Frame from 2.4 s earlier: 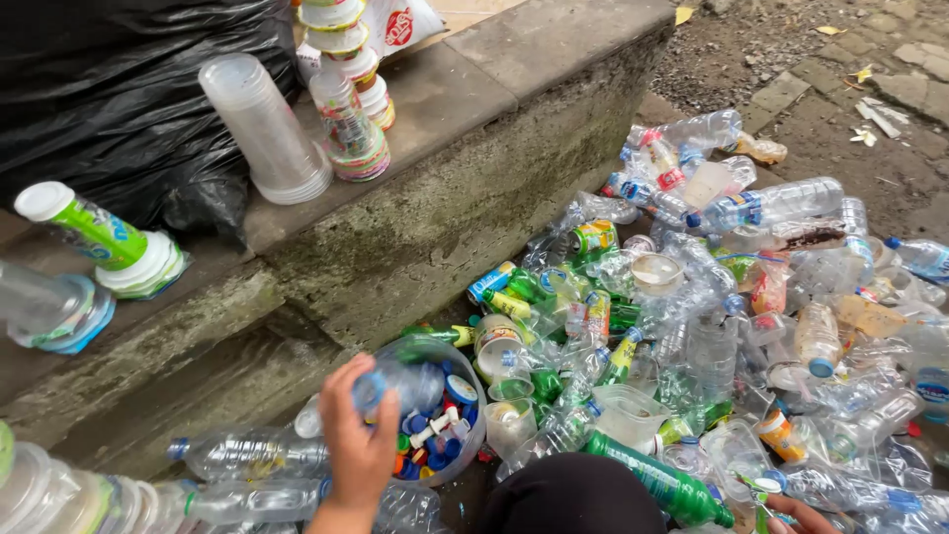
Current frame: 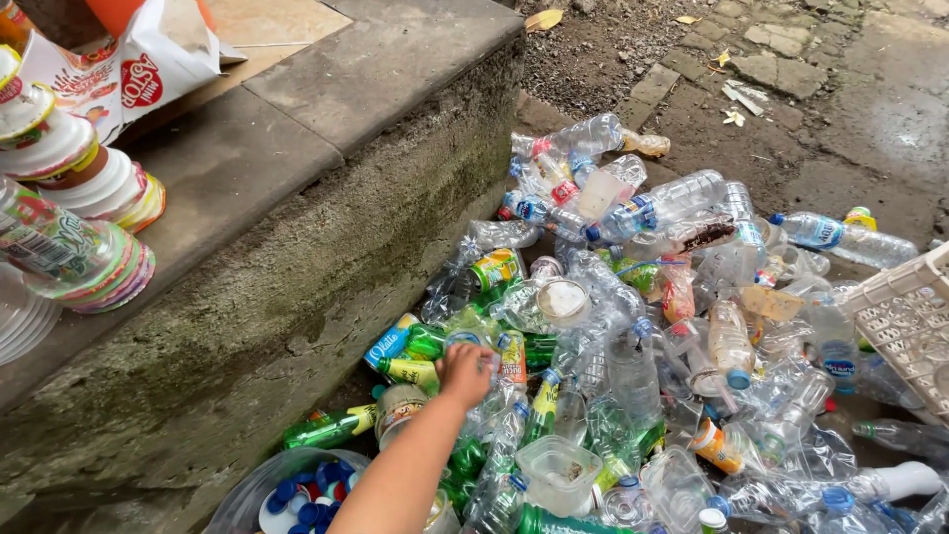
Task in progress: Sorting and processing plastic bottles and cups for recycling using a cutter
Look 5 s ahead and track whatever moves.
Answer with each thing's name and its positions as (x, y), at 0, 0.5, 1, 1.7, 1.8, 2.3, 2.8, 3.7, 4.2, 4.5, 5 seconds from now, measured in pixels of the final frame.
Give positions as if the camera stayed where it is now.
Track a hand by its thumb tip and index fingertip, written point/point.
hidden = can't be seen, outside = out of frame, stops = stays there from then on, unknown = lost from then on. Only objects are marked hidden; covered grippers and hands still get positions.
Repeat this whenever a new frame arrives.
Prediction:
clear plastic cup with blue-printed seal: (469, 350) (525, 418) (687, 492) outside outside outside outside outside stops
left hand: (492, 368)/(491, 358) (525, 456)/(534, 441) (678, 527)/(700, 519) outside outside outside outside outside/(770, 509) outside/(788, 525) outside/(773, 515) outside/(752, 506)

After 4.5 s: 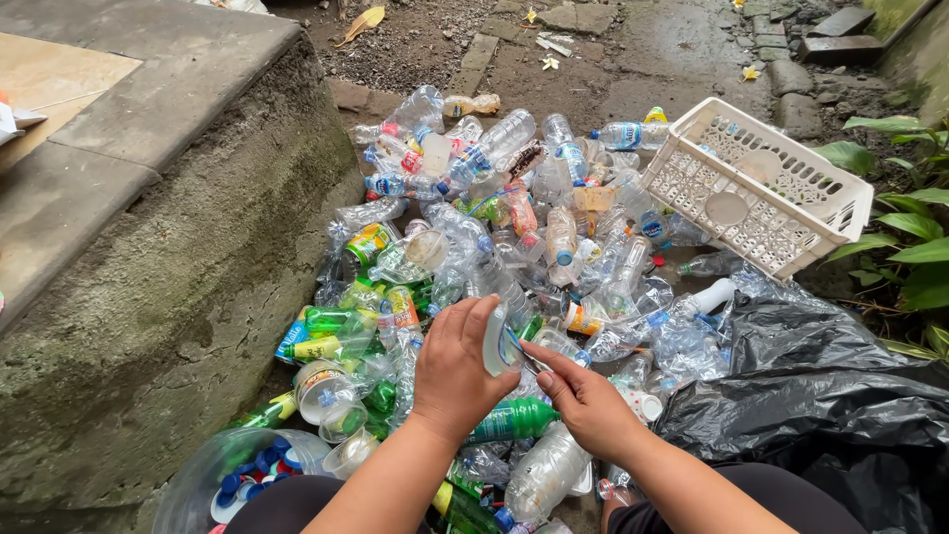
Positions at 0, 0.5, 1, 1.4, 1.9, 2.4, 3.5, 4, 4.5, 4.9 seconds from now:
clear plastic cup with blue-printed seal: (498, 341) (491, 334) (493, 339) (490, 355) (497, 352) (494, 379) (502, 329) (489, 336) (482, 344) (496, 351)
red utility cutter: (540, 371) (558, 371) (549, 377) (578, 347) (556, 385) hidden (552, 369) (551, 370) (547, 375) (544, 379)
left hand: (509, 369)/(494, 298) (513, 372)/(486, 299) (511, 377)/(491, 303) (504, 403)/(499, 326) (502, 393)/(502, 334) (486, 399)/(507, 363) (510, 362)/(483, 302) (502, 364)/(477, 301) (501, 379)/(479, 314) (510, 381)/(491, 316)
right hand: (543, 380)/(522, 349) (554, 364)/(531, 336) (547, 373)/(524, 348) (578, 344)/(554, 316) (550, 375)/(524, 347) (571, 350)/(551, 323) (552, 367)/(532, 346) (552, 369)/(529, 348) (556, 373)/(534, 341) (544, 377)/(520, 353)

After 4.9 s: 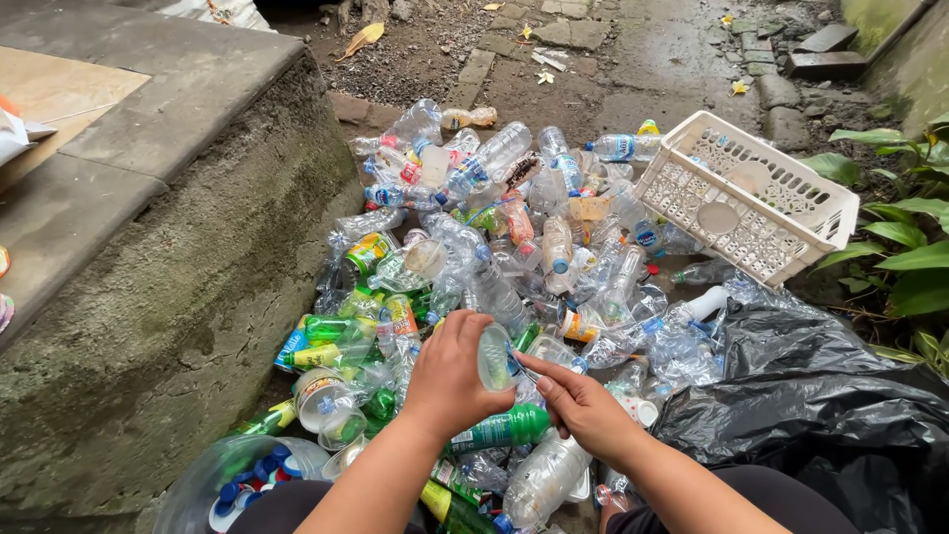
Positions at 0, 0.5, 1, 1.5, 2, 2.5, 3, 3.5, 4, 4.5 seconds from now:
clear plastic cup with blue-printed seal: (494, 357) (480, 377) (500, 361) (518, 366) (521, 365) (495, 339) (524, 371) (532, 373) (534, 379) (528, 374)
red utility cutter: (541, 386) (562, 398) (584, 410) (573, 400) (575, 401) (583, 384) (572, 384) (603, 381) (588, 379) (586, 376)
left hand: (507, 387)/(488, 324) (502, 400)/(485, 358) (476, 325)/(483, 326) (492, 329)/(494, 337) (495, 329)/(497, 334) (519, 368)/(483, 316) (536, 405)/(511, 335) (543, 414)/(525, 338) (540, 425)/(534, 343) (529, 411)/(516, 345)
right hand: (540, 383)/(517, 360) (573, 352)/(555, 330) (555, 362)/(544, 358) (528, 382)/(534, 367) (535, 383)/(542, 373) (538, 384)/(542, 347) (535, 390)/(540, 387) (548, 370)/(560, 343) (549, 367)/(558, 368) (546, 374)/(552, 376)

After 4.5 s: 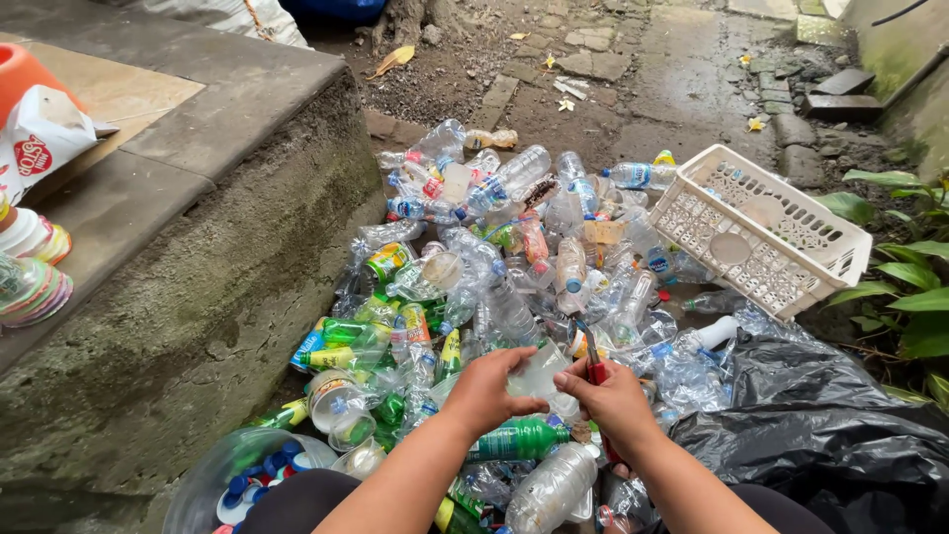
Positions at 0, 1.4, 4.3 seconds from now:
clear plastic cup with blue-printed seal: (543, 380) (373, 298) hidden
red utility cutter: (599, 386) (641, 367) (680, 388)
left hand: (542, 415)/(532, 351) (351, 333)/(325, 307) (181, 511)/(133, 493)
right hand: (560, 381)/(565, 384) (617, 329)/(612, 336) (674, 336)/(670, 337)

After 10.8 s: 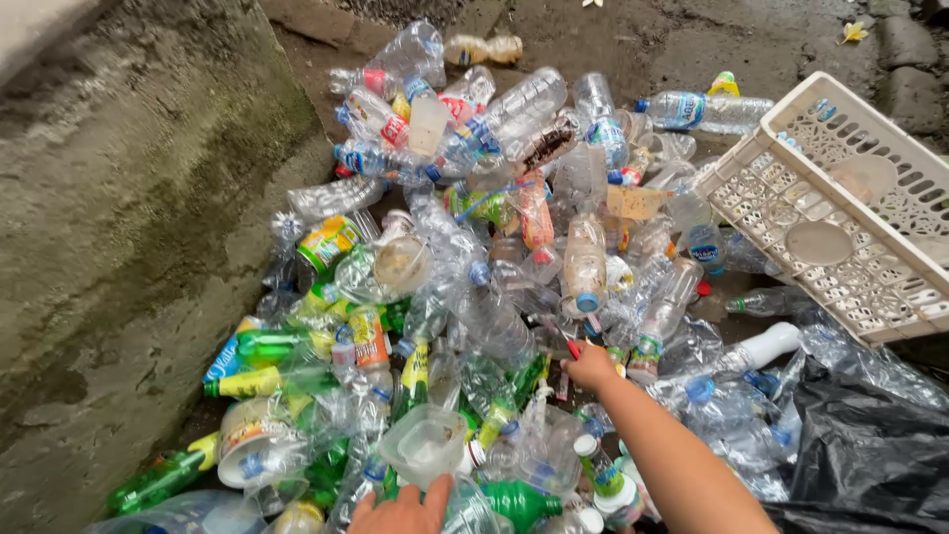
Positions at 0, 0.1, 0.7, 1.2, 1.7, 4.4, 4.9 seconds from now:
red utility cutter: (574, 350) (578, 349) (580, 442) (604, 445) (604, 455) hidden hidden
plain clear plastic cup: (467, 509) (471, 519) (459, 513) (450, 516) (437, 471) hidden outside
left hand: (428, 521)/(439, 482) (421, 532)/(438, 480) outside/(432, 461) outside/(426, 472) outside/(403, 433) unknown
right hand: (566, 364)/(571, 353) (571, 363)/(572, 354) (575, 463)/(559, 441) (598, 469)/(604, 443) (597, 479)/(605, 453) unknown

